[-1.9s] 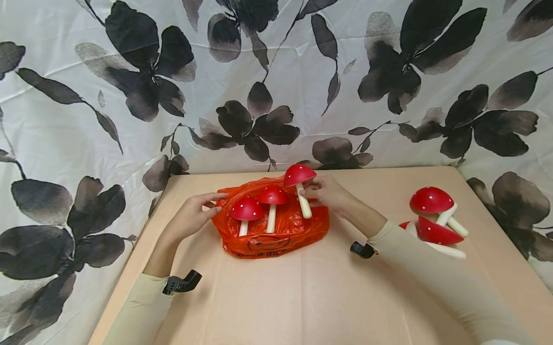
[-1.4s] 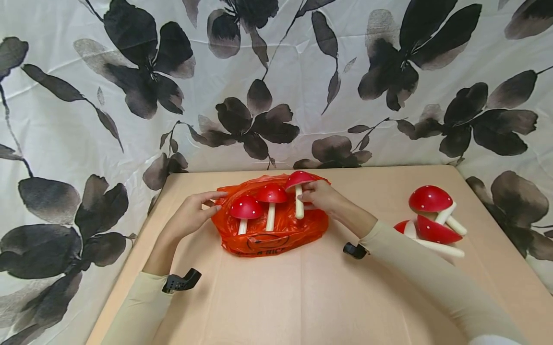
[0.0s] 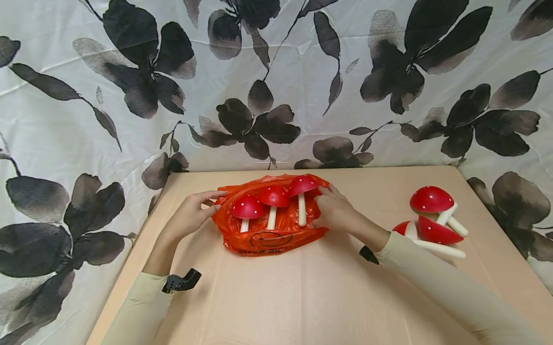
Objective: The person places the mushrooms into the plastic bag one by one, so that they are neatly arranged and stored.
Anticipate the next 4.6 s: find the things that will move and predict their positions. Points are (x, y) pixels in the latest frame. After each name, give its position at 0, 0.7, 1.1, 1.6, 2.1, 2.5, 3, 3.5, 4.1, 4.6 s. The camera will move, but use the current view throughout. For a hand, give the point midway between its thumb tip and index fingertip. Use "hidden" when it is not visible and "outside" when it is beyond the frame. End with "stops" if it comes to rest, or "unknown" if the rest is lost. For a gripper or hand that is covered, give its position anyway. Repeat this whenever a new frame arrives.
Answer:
medium red-capped toy mushroom: (414, 236) (414, 236) (414, 236) (414, 236) (414, 236) (414, 236) (414, 236) (414, 236) (412, 261) (389, 253)
right hand: (312, 218) (314, 204) (292, 250) (323, 235) (360, 226) (386, 221) (414, 234) (425, 253) (422, 261) (402, 244)

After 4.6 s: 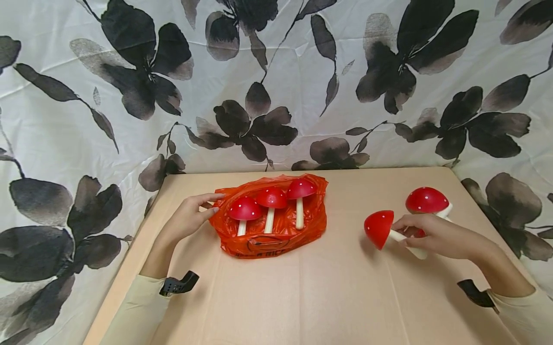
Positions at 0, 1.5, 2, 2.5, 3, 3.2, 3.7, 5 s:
medium red-capped toy mushroom: (388, 233) (321, 190) (308, 193) (297, 188) (294, 194) (292, 195) (296, 204) (297, 212)
right hand: (399, 242) (321, 196) (306, 196) (293, 191) (292, 199) (292, 198) (294, 206) (297, 214)

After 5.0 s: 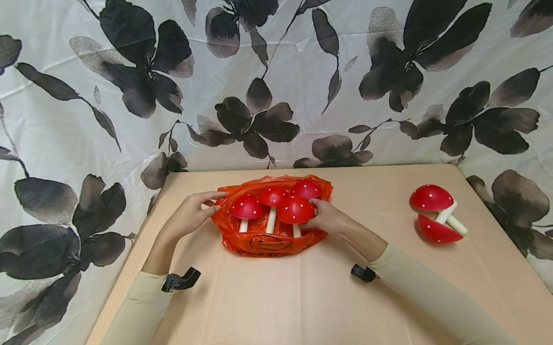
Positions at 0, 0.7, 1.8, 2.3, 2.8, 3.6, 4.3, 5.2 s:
right hand: (298, 215) (300, 212) (314, 206) (322, 208) (339, 203) (394, 197) (434, 206) (447, 219)

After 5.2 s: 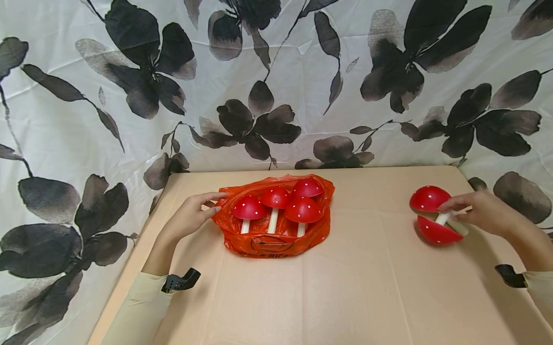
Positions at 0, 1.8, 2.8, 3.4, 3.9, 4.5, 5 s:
large red-capped toy mushroom: (440, 227) (411, 214) (374, 200) (336, 191) (308, 188) (290, 196) (276, 201)
right hand: (447, 217) (411, 217) (373, 203) (334, 192) (308, 188) (291, 195) (272, 202)

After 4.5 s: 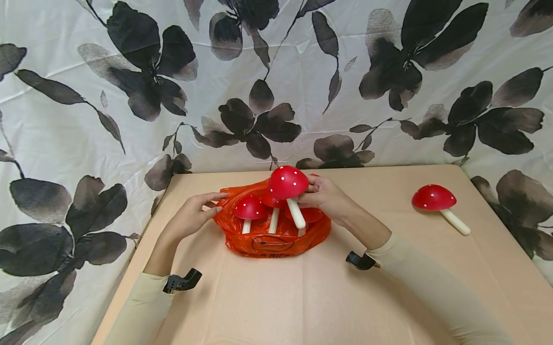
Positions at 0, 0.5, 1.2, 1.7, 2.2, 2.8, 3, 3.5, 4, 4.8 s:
large red-capped toy mushroom: (289, 190) (275, 195) (259, 209) (262, 213) (261, 217) (262, 222) (266, 224) (273, 226) stops
right hand: (291, 190) (272, 197) (258, 210) (264, 209) (277, 217) (256, 218) (261, 218) (268, 218) (272, 216) (306, 200)

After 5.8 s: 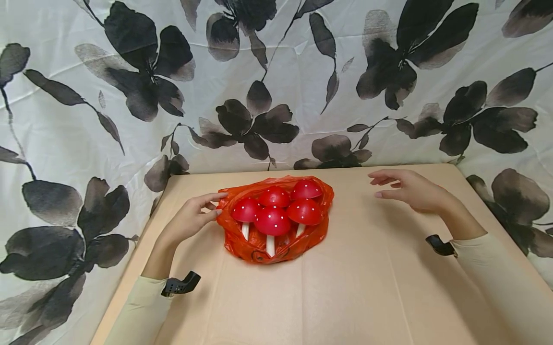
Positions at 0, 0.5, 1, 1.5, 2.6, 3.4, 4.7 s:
large red-capped toy mushroom: (434, 201) (434, 201) (434, 201) (434, 201) (431, 200) (404, 173) (353, 174)
right hand: (372, 186) (401, 189) (431, 198) (450, 208) (444, 214) (408, 190) (352, 183)

